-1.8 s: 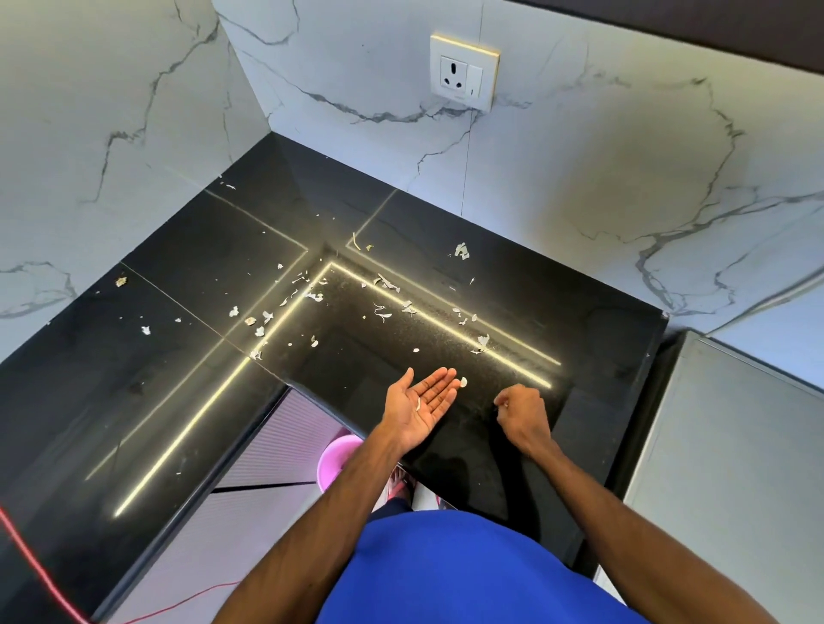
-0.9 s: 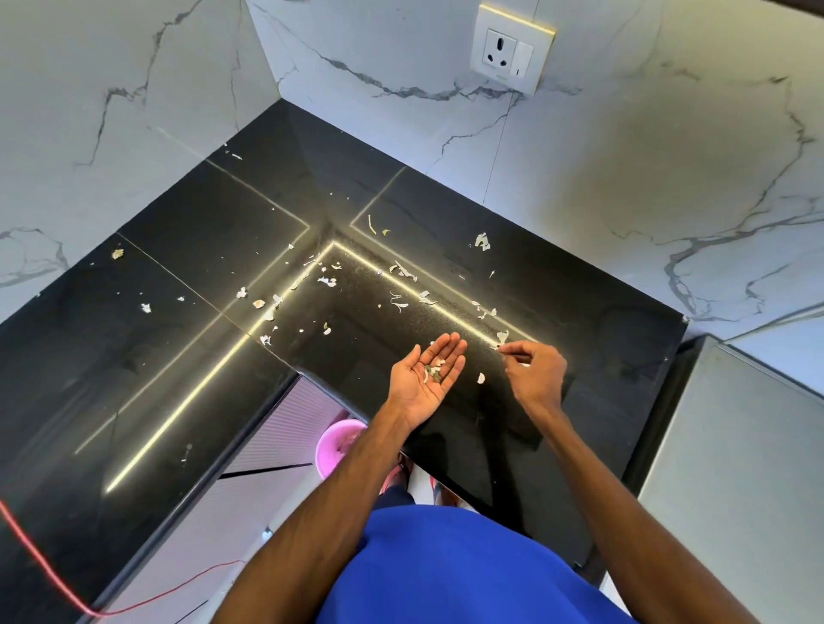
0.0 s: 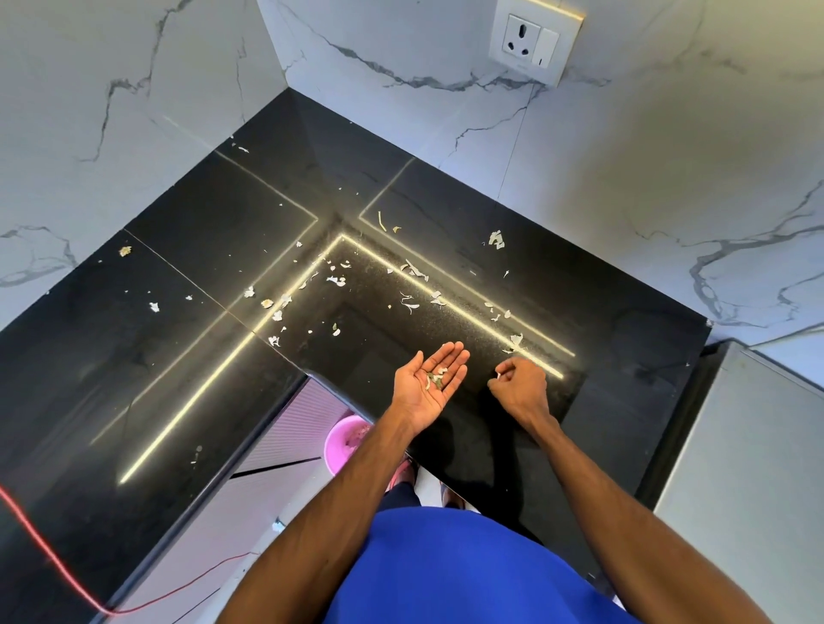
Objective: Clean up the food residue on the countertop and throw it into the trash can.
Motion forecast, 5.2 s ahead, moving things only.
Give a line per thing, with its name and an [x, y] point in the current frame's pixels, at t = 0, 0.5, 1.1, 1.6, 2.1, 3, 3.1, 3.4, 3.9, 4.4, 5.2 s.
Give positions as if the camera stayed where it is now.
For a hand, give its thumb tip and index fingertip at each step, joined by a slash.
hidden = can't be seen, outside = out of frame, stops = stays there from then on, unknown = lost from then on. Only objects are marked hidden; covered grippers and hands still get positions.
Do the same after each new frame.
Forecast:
handful of garlic peel scraps: [436, 377] [446, 352] [436, 344] [416, 356] [416, 339] [398, 340] [399, 340] [402, 342] stops
large white peel piece: [496, 239] [496, 239] [496, 239] [496, 239] [496, 239] [456, 343] [451, 355] [449, 360] [445, 369] stops
left hand: [422, 361]/[451, 358] [443, 328]/[469, 324] [434, 324]/[454, 320] [413, 335]/[427, 331] [414, 319]/[426, 316] [394, 321]/[408, 315] [395, 321]/[409, 315] [397, 322]/[413, 318] [397, 321]/[423, 313] stops
right hand: [497, 387]/[495, 376] [459, 349]/[455, 338] [510, 360]/[534, 336] [475, 342]/[523, 331] [465, 261]/[509, 233] [439, 362]/[446, 335] [444, 375]/[441, 346] [446, 373]/[440, 359] [435, 340]/[437, 332] [411, 339]/[405, 326] [434, 375]/[452, 356]

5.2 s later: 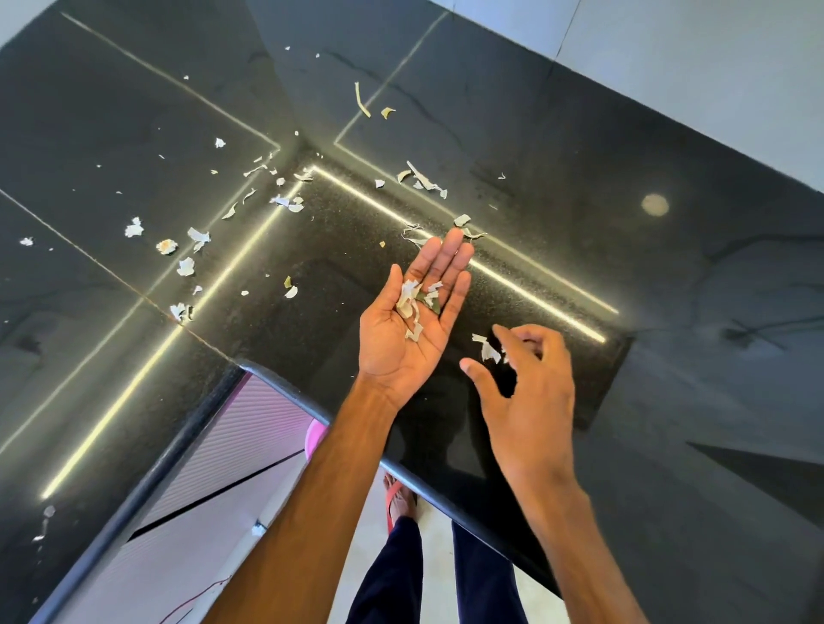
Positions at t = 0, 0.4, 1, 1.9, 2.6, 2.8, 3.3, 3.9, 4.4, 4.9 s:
handful of garlic peel scraps: [417, 306] [418, 305] [419, 305] [416, 308] [343, 291] [331, 291] [340, 303] [348, 302] [347, 300] [326, 296]
large white peel piece: [488, 349] [467, 339] [448, 303] hidden hidden hidden hidden hidden hidden hidden
left hand: [408, 268]/[449, 250] [410, 267]/[453, 250] [409, 268]/[454, 251] [403, 271]/[448, 250] [328, 257]/[365, 229] [316, 260]/[350, 230] [327, 273]/[361, 243] [326, 276]/[360, 246] [332, 268]/[364, 238] [312, 268]/[337, 238]
right hand: [469, 361]/[497, 326] [470, 337]/[463, 327] [458, 307]/[457, 288] [447, 276]/[447, 263] [365, 197]/[415, 146] [378, 197]/[378, 159] [423, 242]/[412, 245] [361, 268]/[348, 254] [359, 285]/[343, 268] [367, 248]/[426, 191]

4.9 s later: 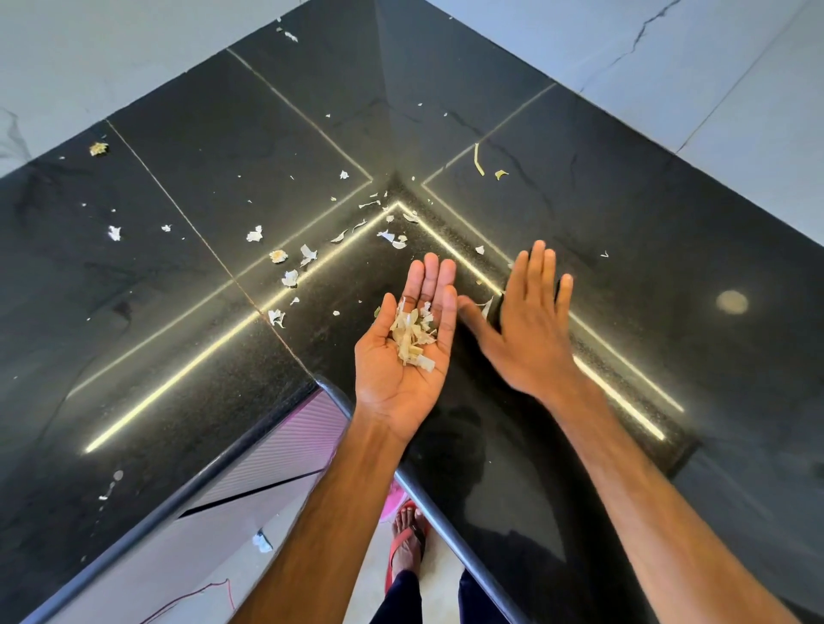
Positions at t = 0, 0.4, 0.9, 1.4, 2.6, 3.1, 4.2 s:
handful of garlic peel scraps: [413, 335] [404, 330] [401, 332] [382, 335] [356, 334] [284, 332] [275, 250]
left hand: [407, 306]/[437, 282] [395, 302]/[427, 278] [393, 303]/[423, 280] [376, 306]/[406, 281] [355, 305]/[377, 279] [279, 303]/[303, 273] [266, 220]/[291, 194]
right hand: [464, 298]/[528, 254] [443, 256]/[466, 220] [476, 324]/[470, 315] [469, 319]/[450, 309] [500, 228]/[555, 202] [415, 368]/[501, 311] [448, 149]/[508, 136]

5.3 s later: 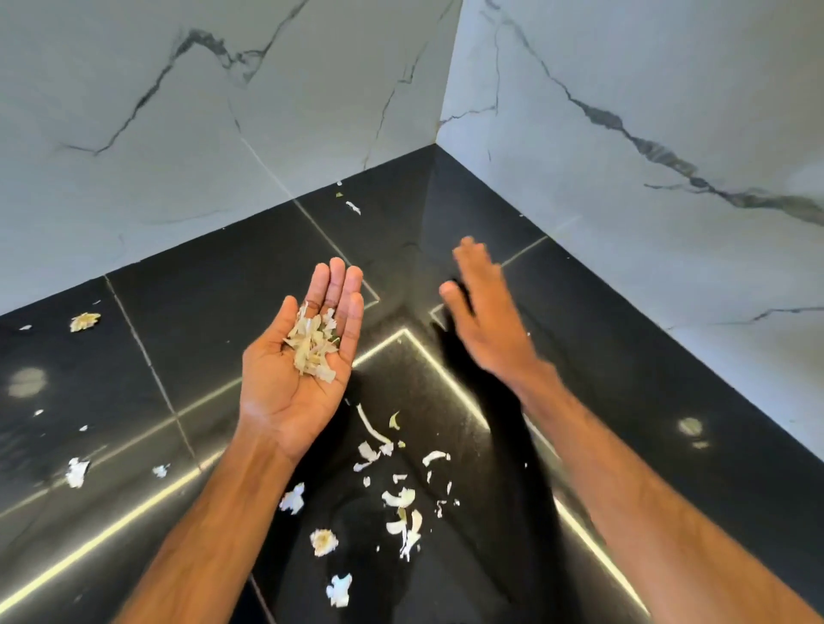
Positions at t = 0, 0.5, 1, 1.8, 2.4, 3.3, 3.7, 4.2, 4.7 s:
handful of garlic peel scraps: [313, 342] [327, 281] [310, 275] [331, 297] [370, 292] [299, 359] [211, 480] [174, 545] outside
loose garlic peel scraps: [389, 495] [389, 495] [389, 495] [389, 495] [389, 495] [389, 495] [311, 514] [337, 513] [277, 453]
left hand: [308, 311]/[337, 287] [325, 254]/[348, 239] [306, 245]/[334, 227] [331, 268]/[356, 250] [372, 261]/[397, 248] [297, 331]/[331, 309] [210, 446]/[249, 408] [168, 504]/[216, 463] outside
right hand: [449, 284]/[463, 249] [437, 243]/[456, 213] [352, 214]/[357, 182] [448, 239]/[438, 238] [504, 264]/[498, 238] [469, 413]/[479, 369] [315, 507]/[349, 430] outside/[382, 524] [35, 532]/[79, 443]

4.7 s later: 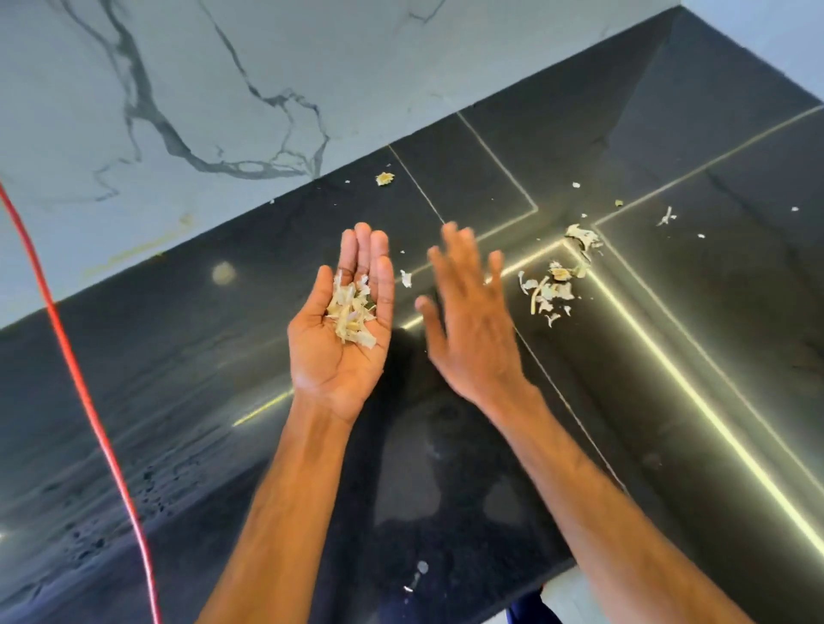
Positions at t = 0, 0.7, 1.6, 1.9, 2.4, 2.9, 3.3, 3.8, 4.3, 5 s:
handful of garlic peel scraps: [350, 313] [317, 294] [360, 287] [406, 289] [457, 304] [472, 299] [499, 300] [528, 308] [542, 319] [547, 325]
loose garlic peel scraps: [556, 280] [556, 280] [568, 277] [581, 274] [590, 282] [601, 236] [595, 232] [598, 242] [635, 279] [610, 289]
left hand: [347, 282]/[372, 256] [311, 263]/[335, 235] [361, 261]/[383, 236] [406, 261]/[434, 236] [457, 276]/[488, 253] [473, 269]/[504, 248] [498, 271]/[529, 252] [529, 277]/[555, 260] [544, 290]/[574, 273] [552, 295]/[580, 277]
right hand: [422, 294]/[439, 244] [352, 258]/[375, 205] [470, 249]/[541, 228] [479, 309]/[527, 262] [545, 312]/[661, 272] [663, 192]/[737, 176] [586, 216]/[608, 183] [564, 236]/[561, 214] [612, 282]/[614, 250] [622, 308]/[617, 311]

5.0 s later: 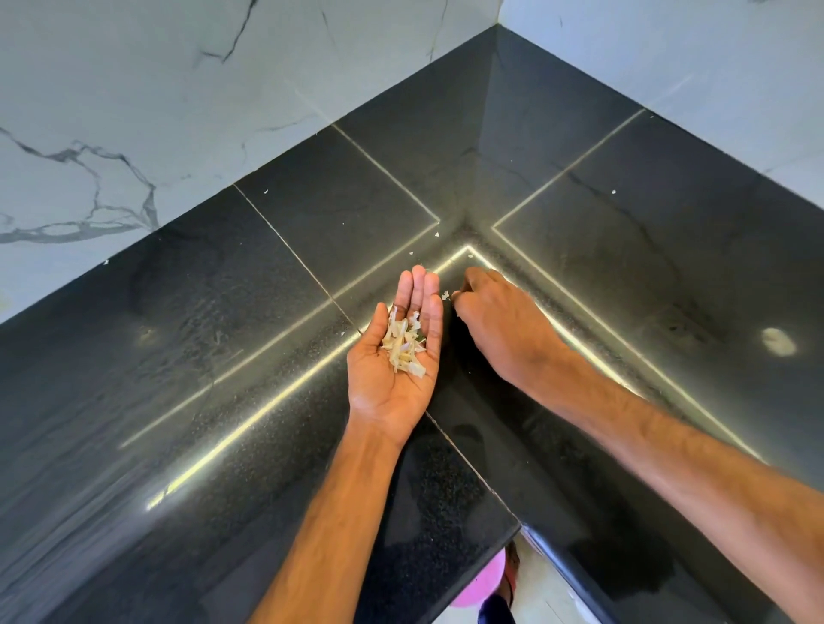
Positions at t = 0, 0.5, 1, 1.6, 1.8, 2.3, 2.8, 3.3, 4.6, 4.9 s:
handful of garlic peel scraps: [403, 344] [407, 341] [411, 339] [415, 335] [405, 336] [384, 348] [411, 418] outside [503, 554] [512, 555]
loose garlic peel scraps: [453, 297] [486, 315] [497, 320] [497, 320] [497, 320] hidden hidden hidden outside [532, 614]
left hand: [400, 313]/[426, 290] [395, 315]/[424, 290] [408, 313]/[432, 284] [405, 309]/[428, 282] [395, 308]/[418, 281] [374, 321]/[397, 294] [398, 385]/[423, 359] [518, 611]/[571, 616] [492, 530]/[516, 508] [492, 523]/[518, 508]
right hand: [473, 313]/[470, 316] [472, 275]/[461, 261] [419, 327]/[403, 341] [481, 290]/[476, 281] [484, 340]/[541, 288] [398, 254]/[415, 211] [439, 361]/[418, 325] [475, 475]/[449, 437] [556, 613]/[501, 564] [577, 589]/[527, 563]

